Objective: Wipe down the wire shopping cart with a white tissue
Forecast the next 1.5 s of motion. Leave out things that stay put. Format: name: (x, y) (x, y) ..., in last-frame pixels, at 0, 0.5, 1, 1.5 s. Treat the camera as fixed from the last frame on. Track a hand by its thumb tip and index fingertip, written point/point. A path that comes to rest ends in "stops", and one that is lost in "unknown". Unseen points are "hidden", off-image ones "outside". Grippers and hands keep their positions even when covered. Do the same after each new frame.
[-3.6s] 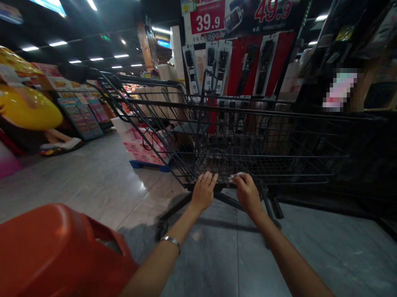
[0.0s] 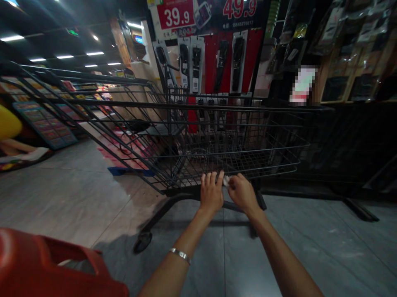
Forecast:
white tissue: (226, 180) (231, 171) (236, 180) (242, 161)
black wire shopping cart: (202, 148) (202, 150) (197, 150) (190, 153)
left hand: (219, 189)/(223, 171) (217, 192)/(222, 173) (216, 197)/(221, 175) (213, 204)/(219, 178)
right hand: (234, 186)/(230, 185) (233, 178)/(226, 175) (243, 187)/(237, 184) (249, 170)/(243, 165)

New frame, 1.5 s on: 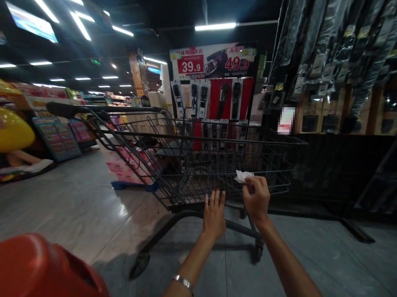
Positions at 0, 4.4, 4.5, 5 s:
white tissue: (243, 177) (276, 197) (272, 202) (276, 219)
black wire shopping cart: (198, 169) (212, 214) stops
left hand: (218, 215)/(223, 192) (241, 186)/(257, 185) (247, 161)/(252, 162) (205, 132)/(203, 128)
right hand: (248, 184)/(243, 180) (285, 197)/(279, 201) (283, 205)/(274, 207) (285, 221)/(275, 222)

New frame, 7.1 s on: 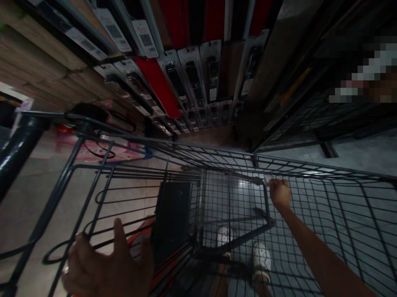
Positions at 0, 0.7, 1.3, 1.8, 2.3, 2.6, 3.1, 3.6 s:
white tissue: (268, 181) (266, 182) (274, 177) (286, 170) (247, 171) (235, 180) (242, 166) hidden
black wire shopping cart: (220, 221) (220, 221) (233, 217) (245, 209) (258, 201) (263, 199) (263, 194) (252, 202)
left hand: (144, 236)/(117, 219) (217, 177)/(216, 152) (235, 150)/(219, 149) (255, 143)/(236, 143) (270, 135)/(247, 137) (273, 135)/(250, 137) (273, 134)/(255, 137) (243, 172)/(256, 162)
right hand: (272, 184)/(269, 181) (273, 184)/(267, 183) (279, 181)/(273, 178) (287, 171)/(283, 169) (251, 176)/(244, 174) (240, 185)/(233, 184) (243, 170)/(236, 167) (244, 181)/(237, 179)

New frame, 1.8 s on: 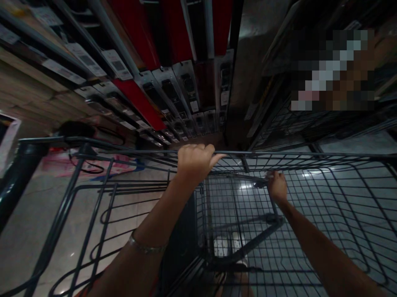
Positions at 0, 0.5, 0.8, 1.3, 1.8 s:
white tissue: (270, 176) (233, 179) (222, 189) (228, 175) hidden
black wire shopping cart: (226, 221) (235, 213) (238, 211) (232, 207) (224, 215)
left hand: (224, 156)/(207, 156) (236, 148)/(217, 150) (239, 147)/(219, 150) (238, 147)/(223, 150) (219, 184)/(229, 173)
right hand: (270, 178)/(267, 175) (236, 184)/(230, 182) (226, 194)/(219, 193) (229, 179)/(222, 175) (230, 189)/(224, 188)

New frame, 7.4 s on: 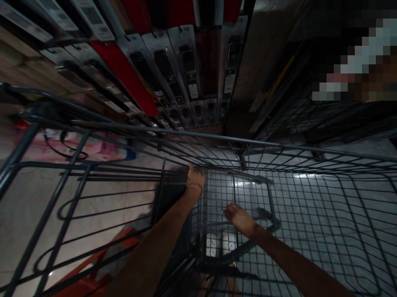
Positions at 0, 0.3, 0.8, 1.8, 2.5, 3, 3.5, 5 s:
white tissue: (226, 212) (229, 174) (226, 213) (234, 246) (237, 213) (240, 245) (244, 196) (254, 213)
right hand: (230, 212)/(225, 214) (233, 183)/(228, 182) (231, 215)/(224, 213) (240, 249)/(235, 249) (244, 224)/(235, 219) (243, 245)/(241, 241) (251, 201)/(247, 197) (261, 221)/(253, 219)

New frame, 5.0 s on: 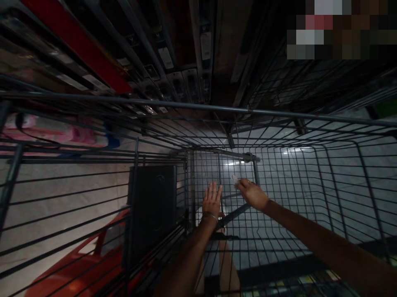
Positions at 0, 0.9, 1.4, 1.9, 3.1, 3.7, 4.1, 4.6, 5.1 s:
white tissue: (237, 184) (236, 160) (237, 182) (241, 185) (280, 148) (224, 150) (261, 149) (252, 155) (265, 152)
left hand: (221, 214)/(220, 186) (218, 210)/(215, 182) (215, 207)/(213, 181) (214, 210)/(212, 182) (219, 186)/(223, 173) stops
right hand: (243, 190)/(236, 188) (243, 163)/(235, 162) (246, 186)/(238, 184) (247, 187)/(242, 185) (280, 150)/(280, 149) (229, 159)/(224, 156) (272, 150)/(274, 145) (259, 161)/(254, 159) (269, 153)/(266, 151)

